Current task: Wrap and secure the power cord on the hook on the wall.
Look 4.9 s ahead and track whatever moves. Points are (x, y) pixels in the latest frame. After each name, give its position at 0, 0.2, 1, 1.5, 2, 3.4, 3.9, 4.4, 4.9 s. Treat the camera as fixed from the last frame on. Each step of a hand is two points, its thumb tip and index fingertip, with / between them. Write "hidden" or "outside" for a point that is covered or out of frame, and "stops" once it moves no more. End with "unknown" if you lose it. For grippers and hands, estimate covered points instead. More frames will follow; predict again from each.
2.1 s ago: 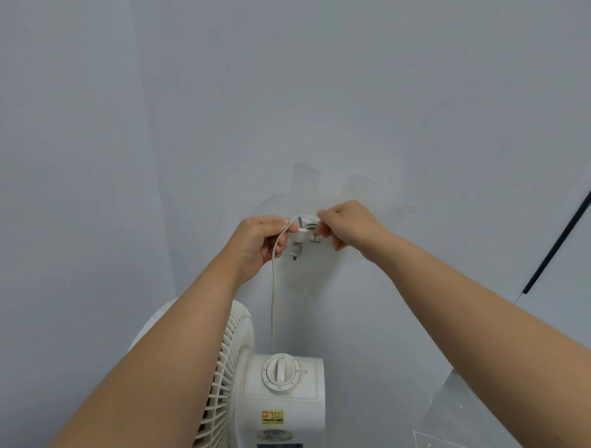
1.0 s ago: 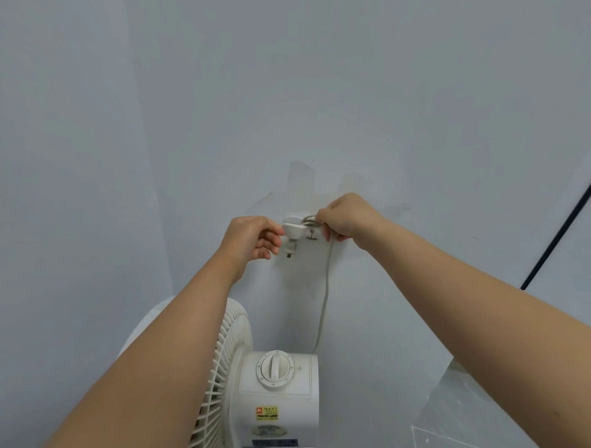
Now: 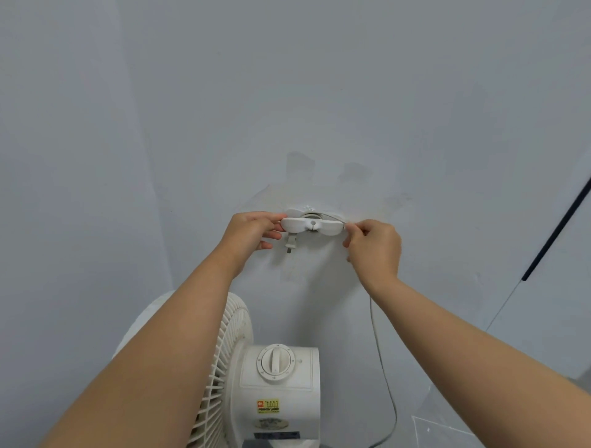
white fan power cord: (343, 223) (343, 223) (316, 260) (302, 262) (301, 261) (267, 272) (270, 272) (255, 281) (258, 254)
left hand: (271, 226)/(287, 217) (270, 226)/(288, 217) (264, 228)/(281, 218) (285, 251)/(291, 250) (295, 264)/(299, 253) (283, 260)/(288, 246) (286, 258)/(293, 254) (274, 234)/(270, 244) (270, 206)/(275, 216)
right hand: (352, 223)/(349, 241) (349, 224)/(349, 254) (310, 281)/(302, 288) (296, 287)/(288, 296) (286, 286)/(298, 304) (302, 233)/(278, 225) (306, 238)/(294, 241) (312, 240)/(296, 244) (331, 232)/(318, 226)

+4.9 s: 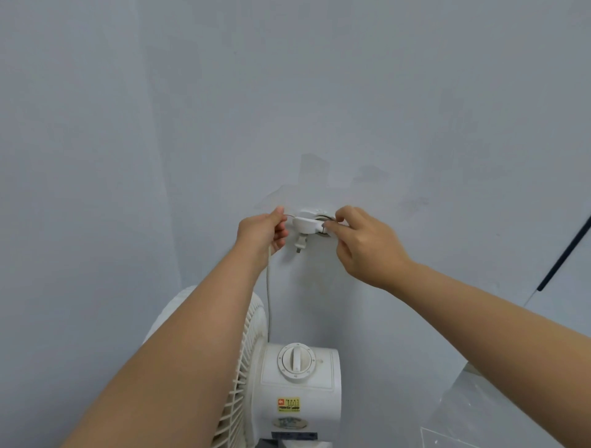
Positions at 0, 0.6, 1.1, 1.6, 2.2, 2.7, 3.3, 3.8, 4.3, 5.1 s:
white fan power cord: (269, 257) (284, 243) (305, 215) (310, 243) (357, 208) (360, 236) (351, 263) (326, 259) (312, 270) (297, 253)
left hand: (282, 208)/(287, 219) (293, 210)/(297, 223) (267, 205)/(282, 230) (285, 221)/(295, 231) (286, 226)/(298, 217) (288, 230)/(298, 223) (288, 233)/(300, 218) (289, 234)/(298, 221) (299, 265)/(311, 261) (289, 256)/(284, 272)
right hand: (344, 236)/(331, 230) (315, 217)/(302, 199) (311, 207)/(305, 210) (312, 216)/(305, 216) (363, 207)/(365, 213) (366, 239)/(359, 249) (350, 243)/(348, 257) (325, 268)/(321, 275) (304, 291)/(302, 306) (335, 244)/(344, 264)

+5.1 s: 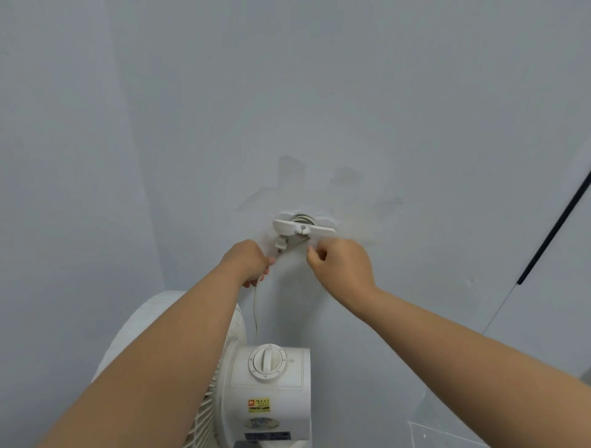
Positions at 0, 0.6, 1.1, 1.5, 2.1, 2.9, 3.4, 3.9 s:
white fan power cord: (279, 255) (271, 252) (268, 227) (248, 241) (266, 232) (311, 209) (336, 226) (317, 254)
left hand: (271, 257)/(266, 274) (266, 251)/(264, 263) (260, 220)/(262, 236) (260, 211)/(271, 218) (274, 217)/(280, 228) (277, 259)/(281, 264) (261, 246)/(274, 252) (260, 243)/(274, 249)
right hand: (314, 245)/(324, 264) (309, 256)/(292, 252) (319, 241)/(302, 220) (323, 249)/(305, 219) (325, 215)/(313, 220) (317, 213)/(320, 220) (339, 229)/(339, 245) (313, 249)/(312, 267)

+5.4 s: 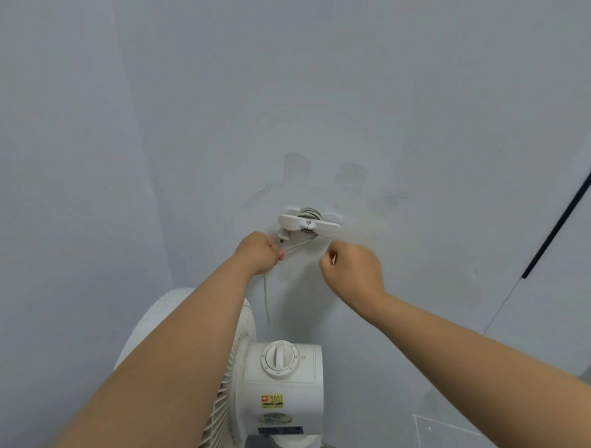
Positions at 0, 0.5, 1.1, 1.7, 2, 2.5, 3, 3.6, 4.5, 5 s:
white fan power cord: (290, 248) (279, 241) (272, 219) (274, 217) (271, 217) (272, 217) (273, 217) (263, 218) (351, 216) (329, 255)
left hand: (280, 252)/(280, 263) (273, 236)/(268, 248) (262, 213)/(270, 221) (265, 208)/(271, 217) (264, 210)/(270, 217) (266, 209)/(270, 217) (263, 207)/(270, 219) (263, 201)/(280, 208) (266, 207)/(276, 199) (270, 212)/(282, 212)
right hand: (332, 254)/(337, 266) (323, 239)/(303, 210) (321, 237)/(307, 225) (318, 237)/(303, 226) (327, 235)/(311, 227) (280, 235)/(280, 240) (280, 241)/(288, 257) (281, 285)/(269, 255) (371, 227)/(356, 228) (333, 266)/(329, 282)

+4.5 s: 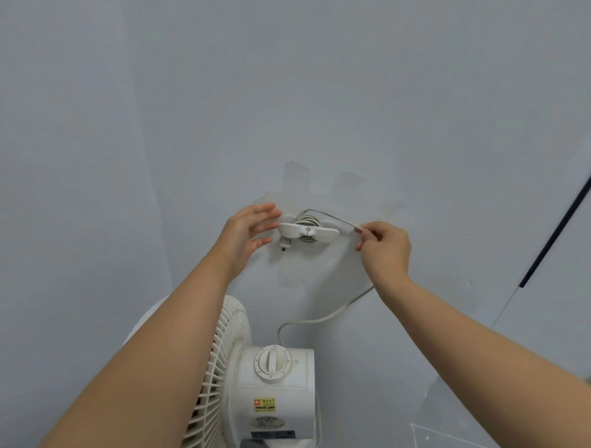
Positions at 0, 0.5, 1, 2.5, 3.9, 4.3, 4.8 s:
white fan power cord: (349, 224) (328, 262) (317, 271) (293, 279) (267, 276) (257, 279) (251, 251)
left hand: (266, 214)/(276, 206) (270, 219)/(282, 219) (281, 258)/(288, 261) (282, 249)/(279, 255) (269, 256)/(274, 246) (267, 242)/(262, 253) (257, 215)/(267, 219)
right hand: (368, 235)/(353, 236) (331, 273)/(327, 288) (318, 306)/(307, 308) (345, 299)/(329, 287) (281, 237)/(282, 224) (283, 239)/(290, 235) (328, 252)/(307, 227)

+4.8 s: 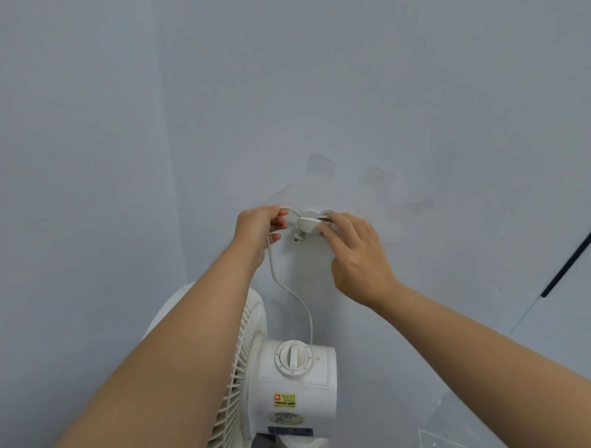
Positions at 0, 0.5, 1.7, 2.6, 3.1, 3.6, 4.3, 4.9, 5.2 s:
white fan power cord: (269, 245) (275, 245) (355, 214) (334, 265) (322, 268) (312, 262) (281, 271) (284, 255) (289, 248)
left hand: (277, 209)/(287, 213) (294, 222)/(305, 229) (295, 242)/(309, 247) (297, 241)/(306, 245) (313, 265)/(331, 256) (309, 261)/(306, 277) (284, 255)/(292, 265) (282, 241)/(292, 241) (290, 232)/(296, 232)
right hand: (350, 250)/(329, 223) (342, 230)/(334, 235) (357, 212)/(370, 231) (330, 291)/(319, 287) (315, 303)/(303, 309) (324, 282)/(335, 298) (316, 240)/(314, 237) (319, 243)/(318, 248) (365, 248)/(354, 250)

